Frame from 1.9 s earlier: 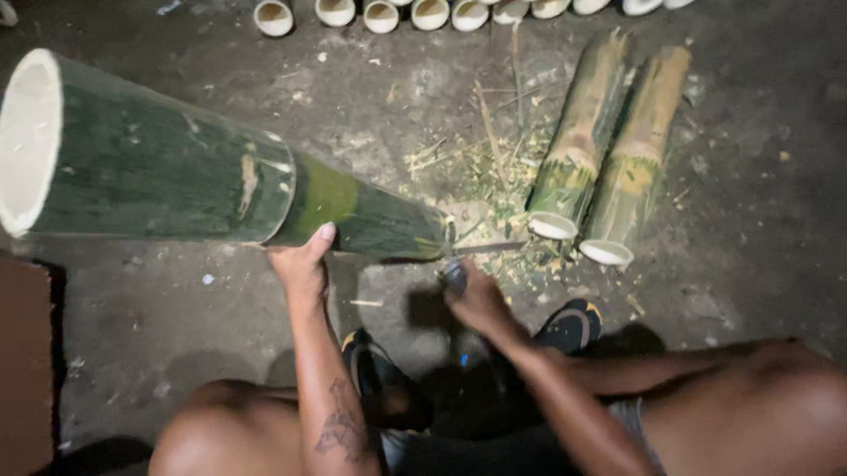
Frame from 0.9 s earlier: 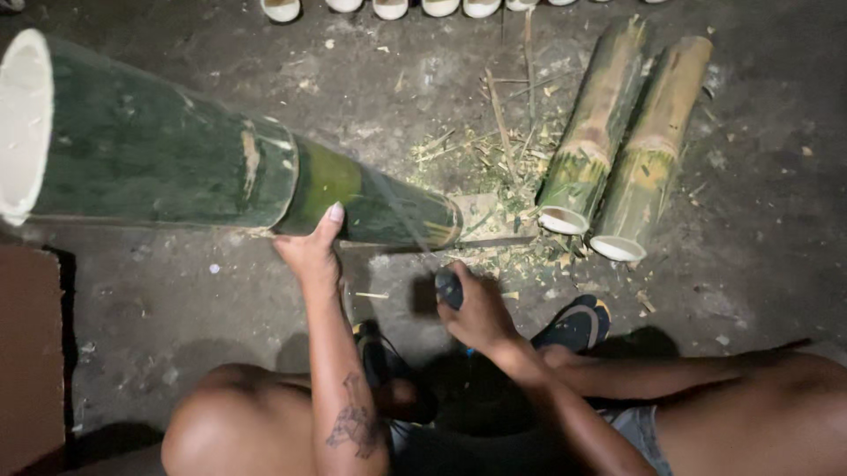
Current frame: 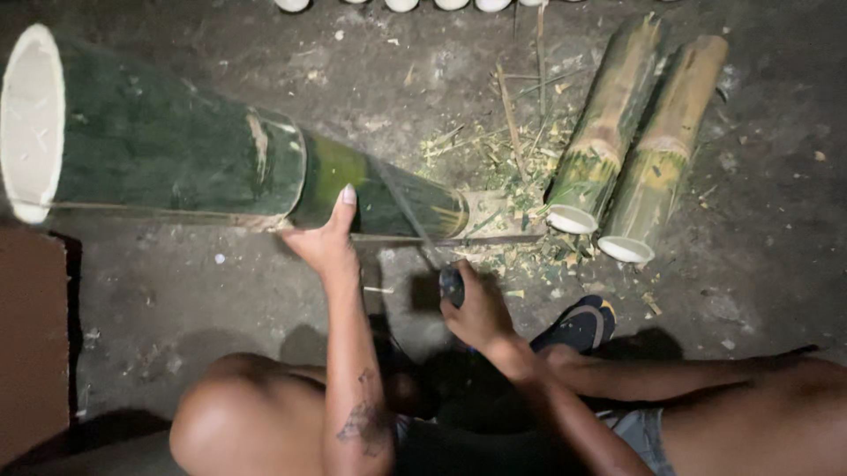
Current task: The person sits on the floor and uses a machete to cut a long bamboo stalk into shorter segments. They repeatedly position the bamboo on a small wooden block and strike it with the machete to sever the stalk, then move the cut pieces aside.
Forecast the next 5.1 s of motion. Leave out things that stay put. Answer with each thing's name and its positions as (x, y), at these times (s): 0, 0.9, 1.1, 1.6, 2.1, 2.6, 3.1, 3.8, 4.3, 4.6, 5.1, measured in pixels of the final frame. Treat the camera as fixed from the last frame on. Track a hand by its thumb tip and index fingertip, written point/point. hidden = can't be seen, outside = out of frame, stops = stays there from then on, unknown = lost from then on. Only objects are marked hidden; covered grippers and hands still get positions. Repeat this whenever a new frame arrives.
thick green and yellow bamboo stalk: (236, 164) (232, 194) (233, 204) (253, 183) (237, 172) (242, 167) (234, 174) (237, 190) (248, 168) (254, 163) (243, 174)
machete with dark handle: (413, 222) (448, 256) (472, 235) (463, 252) (436, 241) (409, 208) (394, 215) (470, 225) (460, 218) (474, 225) (461, 218)
left hand: (346, 193)/(286, 182) (325, 203)/(262, 208) (323, 212)/(257, 213) (342, 221)/(299, 192) (335, 216)/(289, 193) (339, 216)/(289, 189) (325, 210)/(274, 197) (323, 211)/(276, 198) (340, 229)/(297, 189) (345, 228)/(300, 189) (341, 226)/(304, 195)
right hand: (453, 299)/(463, 269) (458, 294)/(467, 275) (475, 283)/(490, 269) (459, 282)/(474, 274) (449, 290)/(463, 265) (443, 289)/(454, 268) (437, 292)/(449, 271) (469, 269)/(478, 269) (470, 270)/(475, 259) (473, 277)/(481, 269) (465, 285)/(473, 265)

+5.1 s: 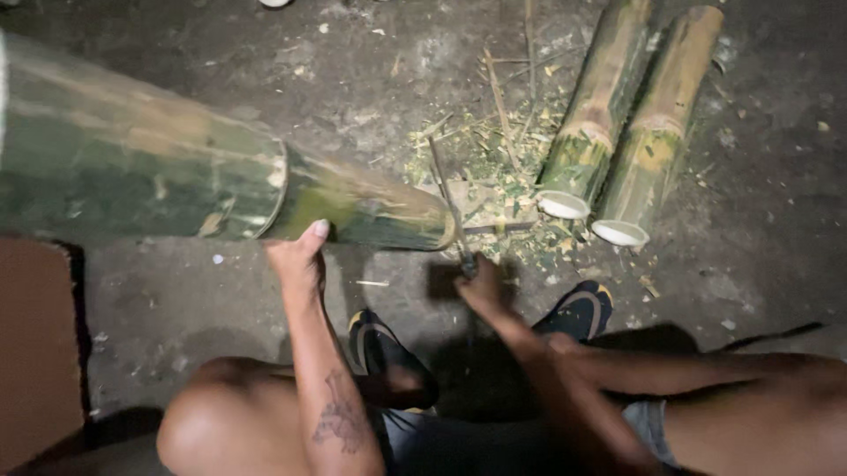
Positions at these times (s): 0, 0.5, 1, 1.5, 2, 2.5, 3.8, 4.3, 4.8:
thick green and yellow bamboo stalk: (222, 178) (222, 185) (201, 142) (400, 231) (447, 238) (461, 223) (267, 87) (289, 158) (258, 174)
machete with dark handle: (451, 212) (452, 248) (463, 240) (528, 204) (514, 200) (521, 196) (507, 179) (443, 192) (400, 186)
left hand: (326, 226)/(288, 197) (326, 233)/(283, 200) (354, 202)/(291, 196) (363, 192)/(392, 194) (417, 251)/(428, 247) (434, 322)/(421, 249) (260, 98)/(181, 79) (323, 181)/(256, 124) (306, 205)/(223, 169)
right hand: (458, 279)/(466, 259) (462, 296)/(470, 274) (473, 304)/(484, 296) (515, 271)/(523, 269) (482, 254)/(482, 257) (494, 220)/(479, 225) (478, 246)/(492, 244) (459, 274)/(473, 254) (442, 297)/(456, 276)

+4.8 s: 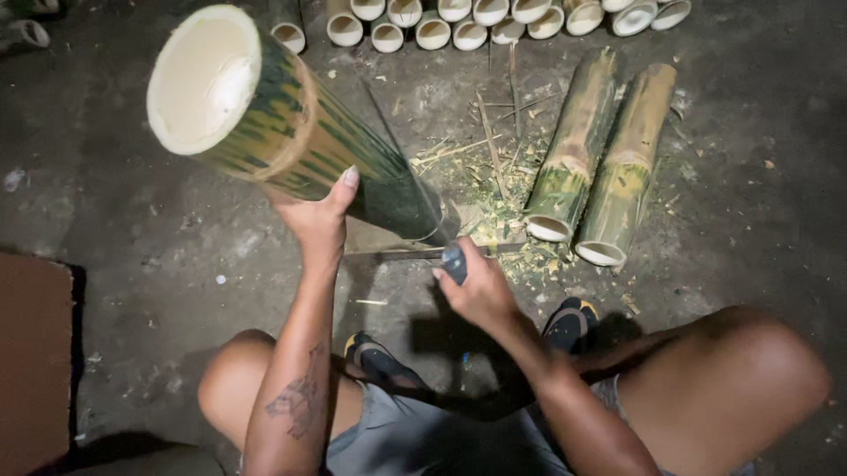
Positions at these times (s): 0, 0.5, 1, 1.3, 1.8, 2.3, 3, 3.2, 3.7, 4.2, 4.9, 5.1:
thick green and yellow bamboo stalk: (318, 148) (310, 160) (307, 166) (309, 169) (311, 171) (316, 168) (307, 178) (313, 173) (307, 171) (313, 175) (300, 177) (297, 179)
machete with dark handle: (414, 182) (403, 185) (462, 229) (450, 225) (413, 189) (443, 203) (433, 225) (435, 194) (480, 216) (452, 210) (418, 226) (446, 202)
left hand: (352, 172)/(289, 145) (336, 188)/(270, 167) (333, 190)/(265, 169) (344, 192)/(256, 184) (347, 192)/(265, 183) (348, 188)/(267, 178) (337, 195)/(261, 185) (339, 193)/(258, 183) (339, 192)/(266, 188) (352, 195)/(270, 184) (334, 191)/(259, 185) (331, 191)/(252, 193)
right hand: (446, 277)/(458, 261) (441, 270)/(453, 247) (465, 274)/(476, 255) (461, 277)/(468, 261) (444, 270)/(451, 250) (456, 272)/(462, 258) (457, 267)/(463, 242) (459, 261)/(460, 245) (483, 268)/(489, 251) (458, 268)/(464, 250) (442, 287)/(448, 271) (450, 264)/(457, 251)

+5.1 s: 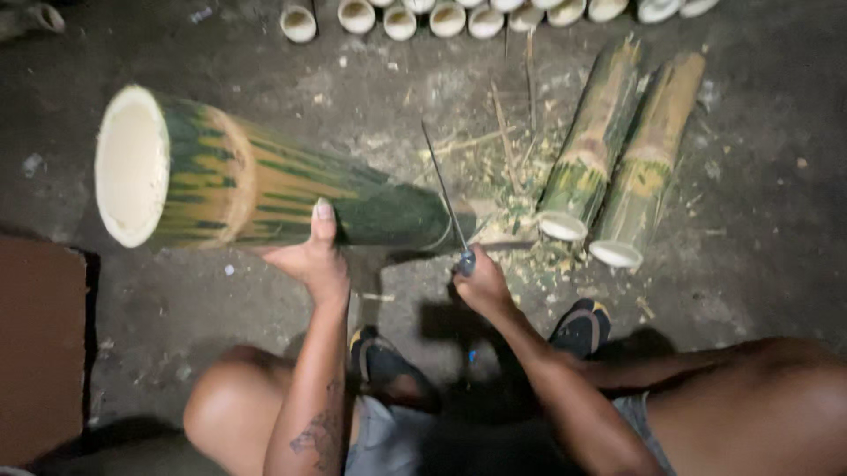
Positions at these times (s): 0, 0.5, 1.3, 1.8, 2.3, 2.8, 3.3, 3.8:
thick green and yellow bamboo stalk: (285, 192) (293, 205) (288, 184) (273, 181) (307, 185) (290, 205) (298, 195) (298, 196)
machete with dark handle: (447, 205) (490, 245) (449, 242) (486, 251) (458, 232) (425, 232) (439, 240) (428, 218)
left hand: (322, 203)/(238, 207) (315, 208)/(251, 200) (321, 216)/(265, 192) (287, 170)/(219, 187) (329, 215)/(265, 196) (310, 238)/(255, 223) (318, 221)/(262, 212) (331, 219)/(255, 218)
right hand: (452, 271)/(459, 257) (481, 270)/(484, 263) (460, 290)/(469, 270) (482, 296)/(495, 290) (458, 289)/(469, 269) (446, 293)/(453, 274) (458, 298)/(462, 280) (450, 301)/(458, 284)

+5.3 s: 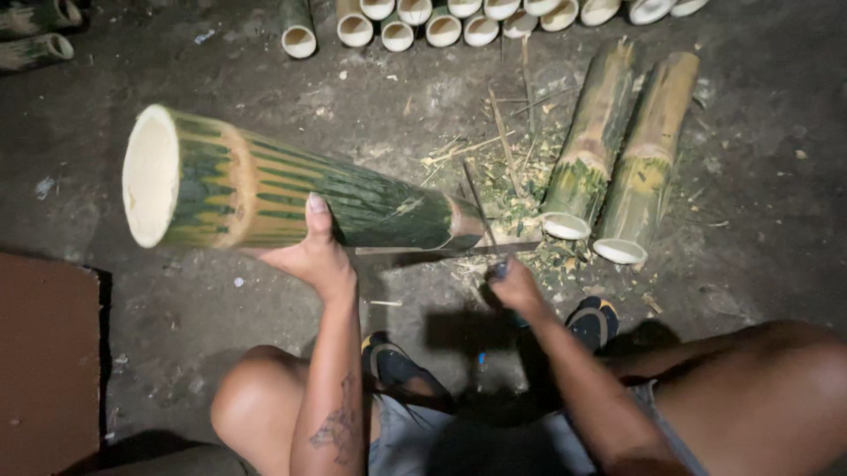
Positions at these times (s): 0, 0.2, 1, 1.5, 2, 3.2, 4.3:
thick green and yellow bamboo stalk: (302, 198) (292, 177) (303, 205) (299, 204) (292, 198) (297, 205) (286, 216)
machete with dark handle: (484, 222) (483, 233) (450, 213) (457, 220) (448, 231) (435, 252) (462, 236)
left hand: (317, 200)/(230, 210) (302, 181)/(218, 184) (311, 232)/(268, 207) (308, 234)/(260, 209) (319, 224)/(267, 208) (323, 211)/(255, 214) (290, 205)/(222, 229)
right hand: (489, 278)/(499, 261) (494, 288)/(503, 278) (467, 280)/(468, 259) (477, 273)/(482, 246) (468, 286)/(474, 259) (458, 292)/(460, 270) (477, 280)/(480, 260)

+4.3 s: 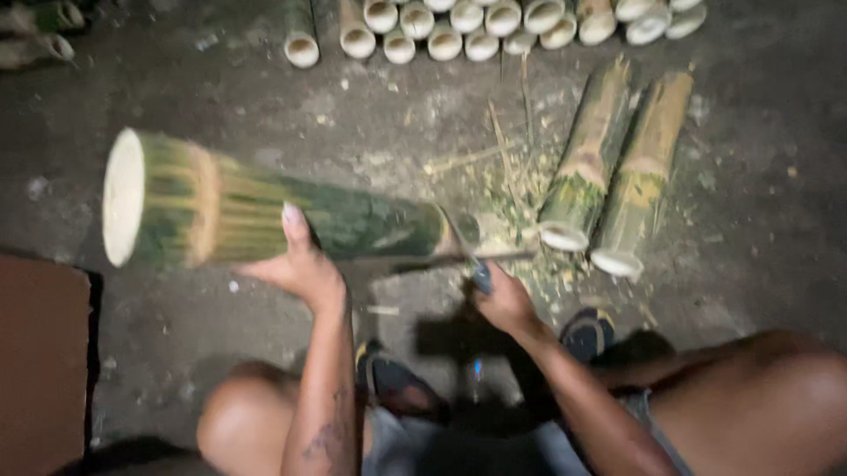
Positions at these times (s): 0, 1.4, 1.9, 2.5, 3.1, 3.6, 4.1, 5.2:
thick green and yellow bamboo stalk: (285, 217) (308, 184) (305, 191) (296, 191) (292, 198) (289, 193) (282, 195) (272, 199)
machete with dark handle: (462, 238) (478, 241) (455, 207) (429, 220) (449, 243) (485, 229) (451, 223) (444, 231)
left hand: (289, 207)/(220, 230) (328, 206)/(271, 183) (340, 216)/(292, 194) (329, 217)/(277, 198) (324, 217)/(261, 207) (325, 212)/(261, 202) (332, 208)/(251, 219) (317, 203)/(237, 228)
right hand: (476, 283)/(479, 262) (486, 288)/(496, 264) (472, 278)/(475, 259) (463, 290)/(468, 263) (464, 287)/(465, 269) (491, 283)/(490, 276) (457, 267)/(458, 252) (469, 290)/(470, 267)

